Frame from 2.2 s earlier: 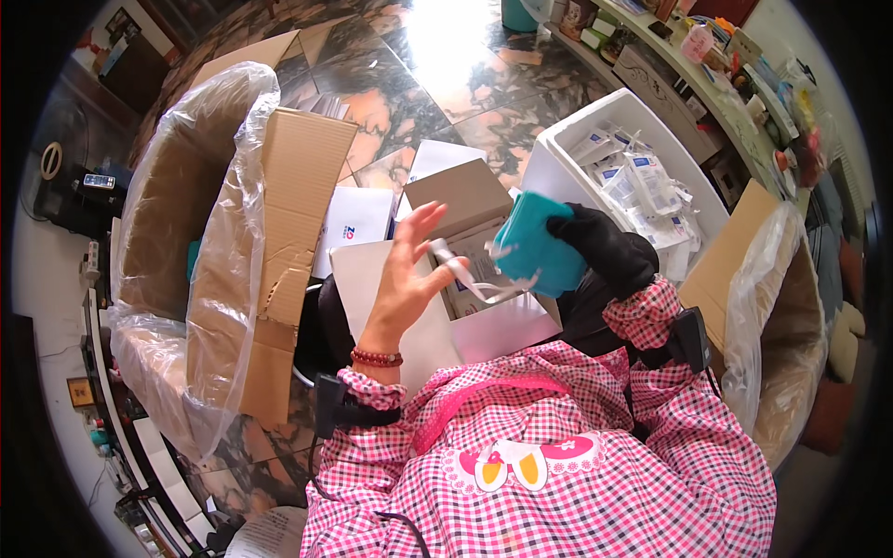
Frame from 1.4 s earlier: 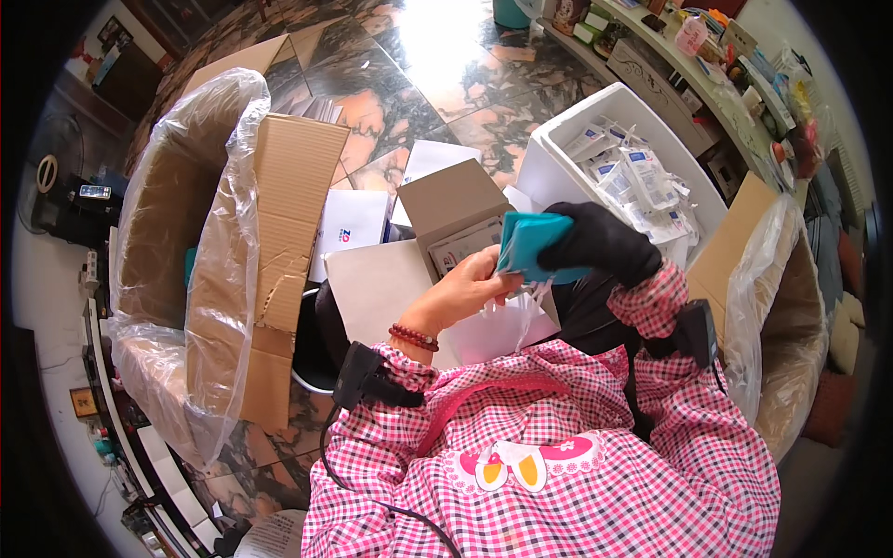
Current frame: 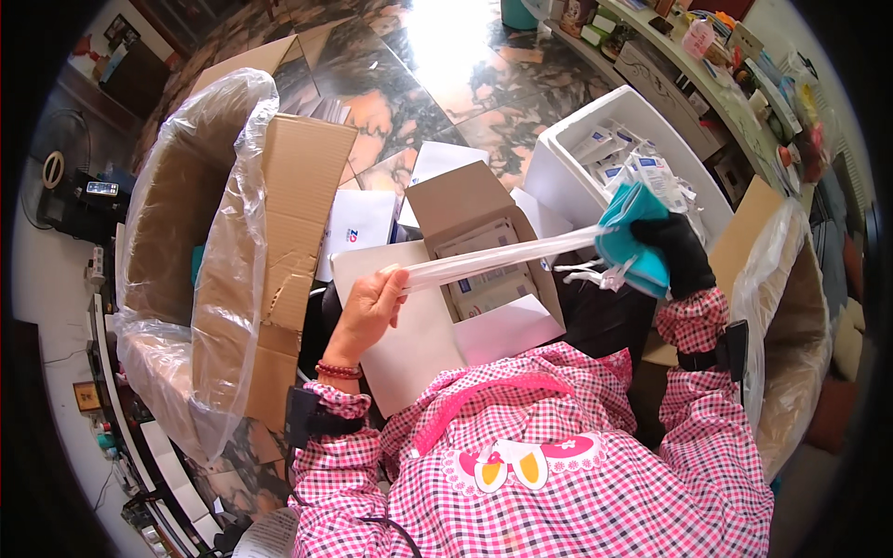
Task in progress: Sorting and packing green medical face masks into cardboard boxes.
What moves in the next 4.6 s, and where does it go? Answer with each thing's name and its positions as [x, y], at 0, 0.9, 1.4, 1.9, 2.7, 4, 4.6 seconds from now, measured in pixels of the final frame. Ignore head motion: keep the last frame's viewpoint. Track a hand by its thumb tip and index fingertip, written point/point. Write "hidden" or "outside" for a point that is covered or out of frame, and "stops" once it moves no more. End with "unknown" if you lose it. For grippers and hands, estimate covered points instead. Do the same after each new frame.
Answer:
stack of teal face masks: hidden [529, 361] [553, 358] [533, 354] [528, 339] [557, 314] [507, 339]
left hand: [402, 270]/[409, 294] [502, 337]/[505, 320] [489, 329]/[491, 325] [526, 342]/[527, 313] [532, 345]/[522, 321] [309, 343]/[321, 332] [323, 338]/[321, 336]

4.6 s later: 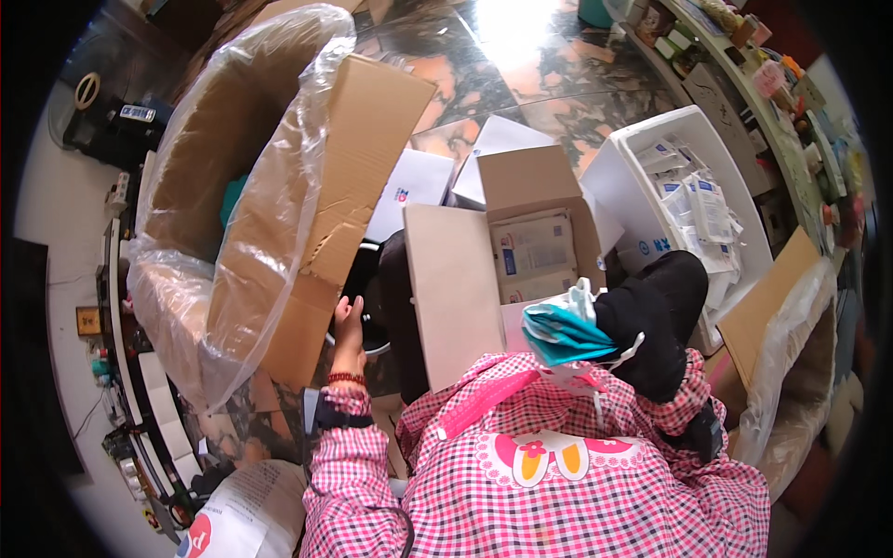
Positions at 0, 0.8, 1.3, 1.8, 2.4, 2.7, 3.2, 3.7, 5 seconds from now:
stack of teal face masks: [565, 332] [557, 355] [552, 348] [551, 344] [576, 368] [581, 368] [618, 238] [625, 218] [669, 237]
left hand: [355, 295]/[351, 292] [566, 335]/[563, 309] [558, 315]/[540, 292] [546, 314]/[543, 307] [509, 349]/[498, 348] [435, 351]/[433, 367] [358, 305]/[361, 305] [434, 327]/[421, 308] [497, 294]/[490, 307]
right hand: [582, 340]/[597, 325] [573, 338]/[580, 322] [561, 344]/[565, 320] [561, 335]/[563, 323] [577, 366]/[575, 349] [596, 355]/[592, 342] [625, 235]/[625, 222] [627, 219]/[630, 205] [685, 234]/[676, 214]

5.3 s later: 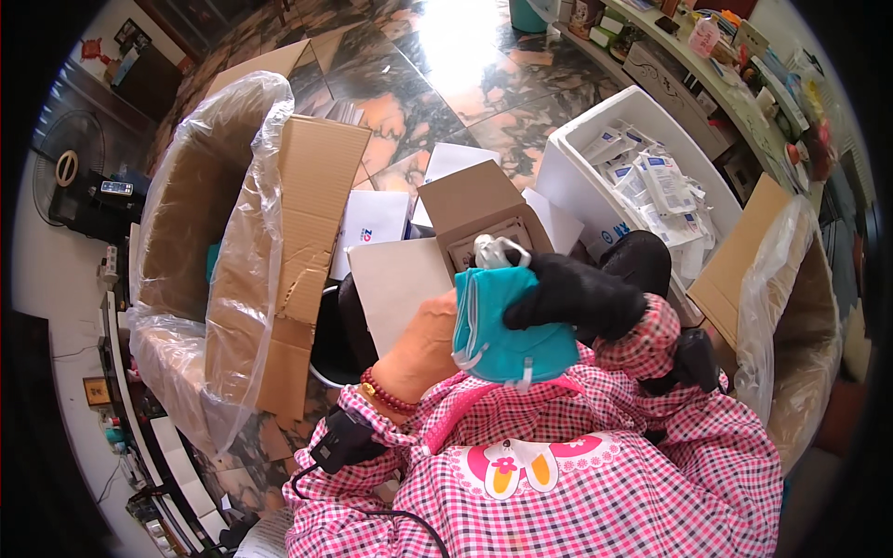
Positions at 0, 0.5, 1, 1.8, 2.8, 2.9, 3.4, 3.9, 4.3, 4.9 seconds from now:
stack of teal face masks: [509, 326] [527, 370] [550, 393] [552, 307] [545, 304] [546, 303] [528, 283] [523, 273] [471, 270] [521, 304]
left hand: [489, 330]/[497, 307] [492, 355]/[498, 332] [439, 347]/[433, 349] [321, 351]/[334, 338] [331, 346]/[326, 329] [327, 345]/[326, 329] [346, 354]/[343, 348] [505, 281]/[494, 278] [472, 276]/[460, 268] [499, 293]/[499, 270]
right hand: [509, 316]/[498, 281] [506, 355]/[487, 339] [550, 382]/[517, 370] [559, 295]/[545, 279] [559, 294]/[542, 279] [559, 293]/[542, 279] [536, 278]/[529, 275] [535, 262]/[524, 259] [549, 277]/[562, 238] [518, 293]/[517, 282]

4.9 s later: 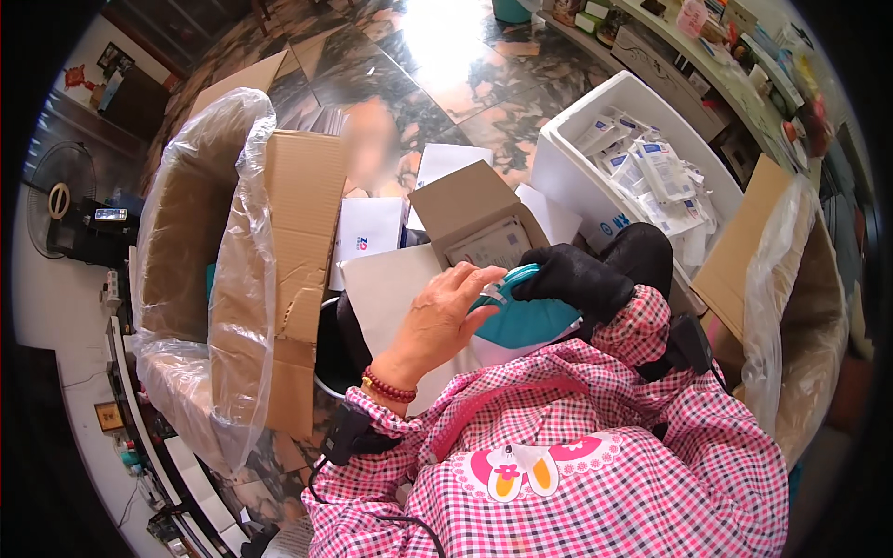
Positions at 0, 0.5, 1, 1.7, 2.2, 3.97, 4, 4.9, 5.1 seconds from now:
stack of teal face masks: [522, 310] [524, 337] [531, 329] [527, 340] [536, 367] [543, 313] [552, 305] [537, 257] [524, 267]
bunch of white elastic straps: hidden hidden hidden [451, 293] [497, 315] [465, 353] [467, 353] [360, 375] [341, 368]
left hand: [499, 301]/[497, 278] [490, 309]/[497, 296] [484, 333]/[484, 330] [447, 298]/[450, 296] [507, 322]/[507, 320] [450, 342]/[466, 360] [458, 340]/[473, 356] [337, 353]/[352, 370] [338, 362]/[336, 361]
right hand: [519, 298]/[516, 286] [517, 307]/[512, 300] [524, 296]/[516, 292] [511, 302]/[512, 298] [514, 334]/[516, 322] [546, 260]/[522, 273] [554, 256]/[526, 270] [565, 212]/[541, 213] [555, 226]/[533, 228]

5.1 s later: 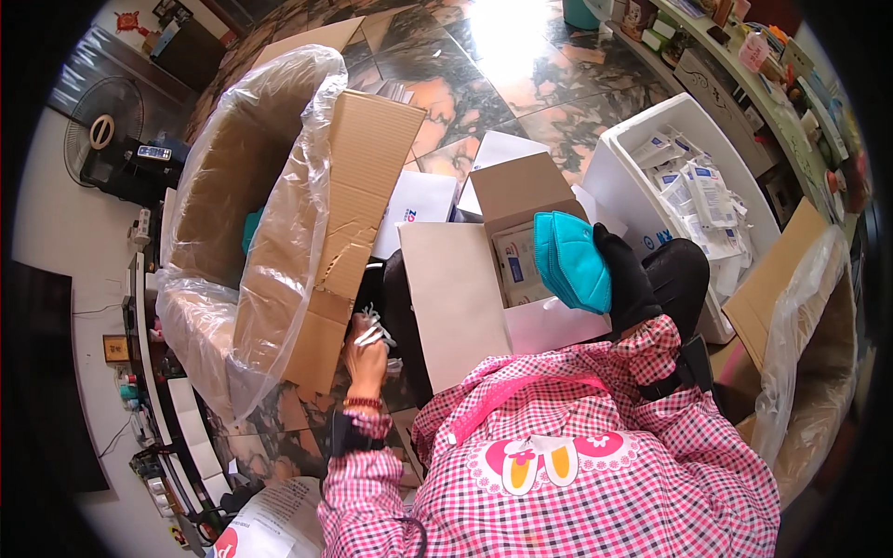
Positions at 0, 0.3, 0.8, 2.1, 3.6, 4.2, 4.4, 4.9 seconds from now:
stack of teal face masks: [571, 261] [587, 263] [590, 237] [579, 298] [542, 319] [528, 295] [521, 300] [521, 301]
bunch of white elastic straps: [371, 332] [377, 309] [532, 258] hidden [580, 239] stops
left hand: [370, 324]/[367, 324] [383, 305]/[382, 310] [546, 248]/[527, 238] [587, 272]/[582, 252] [538, 254]/[531, 264] [537, 225]/[518, 247] [545, 239]/[522, 255] [547, 240]/[526, 260]
right hand: [607, 227]/[585, 225] [613, 235]/[593, 231] [613, 229]/[594, 222] [588, 267]/[574, 237] [569, 321]/[565, 319] [550, 252]/[535, 237] [544, 276]/[530, 263] [552, 315]/[549, 310]

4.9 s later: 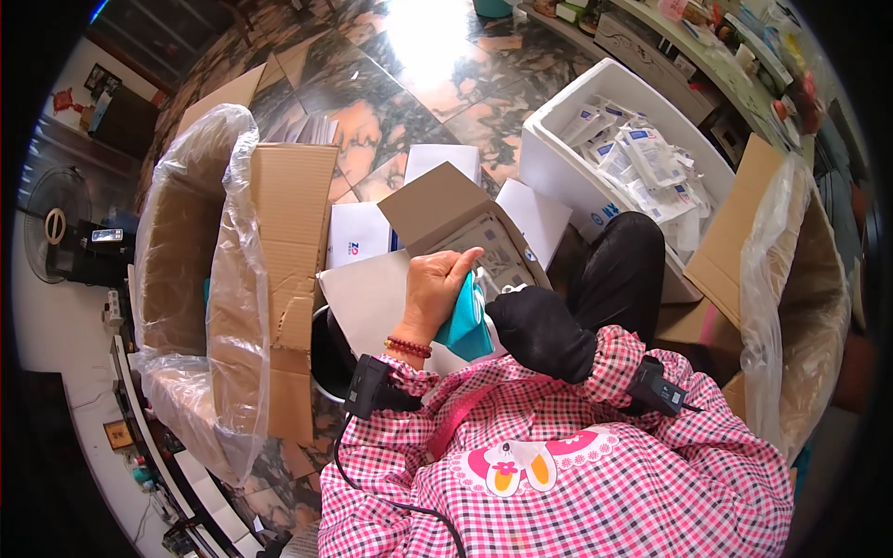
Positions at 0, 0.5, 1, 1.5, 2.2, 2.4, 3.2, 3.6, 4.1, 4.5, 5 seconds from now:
stack of teal face masks: [466, 318] [395, 280] [449, 324] [453, 328] [445, 308] [400, 284] [440, 289] [406, 274] [435, 294] [364, 271] [295, 315]
bunch of white elastic straps: hidden [476, 351] [483, 259] [483, 261] [483, 263] [483, 263] [483, 263] [483, 263] [483, 263] [483, 263] hidden
bunch of white elastic straps: hidden hidden hidden hidden hidden [490, 365] [479, 272] [500, 253] [470, 294] [461, 301] [469, 255]
left hand: [478, 252]/[463, 275] [369, 227]/[381, 257] [454, 248]/[457, 252] [462, 248]/[467, 243] [442, 237]/[431, 271] [384, 221]/[384, 263] [412, 216]/[402, 263] [358, 216]/[373, 255] [410, 223]/[406, 274] [327, 219]/[353, 241] [241, 257]/[264, 241]
right hand: [499, 327]/[494, 322] [498, 374]/[486, 367] [488, 249]/[473, 239] [478, 288]/[463, 264] [488, 333]/[482, 327] [497, 347]/[490, 344] [473, 305]/[469, 294] [480, 284]/[477, 268] [458, 278]/[450, 272] [470, 357]/[467, 356] [482, 248]/[466, 247]

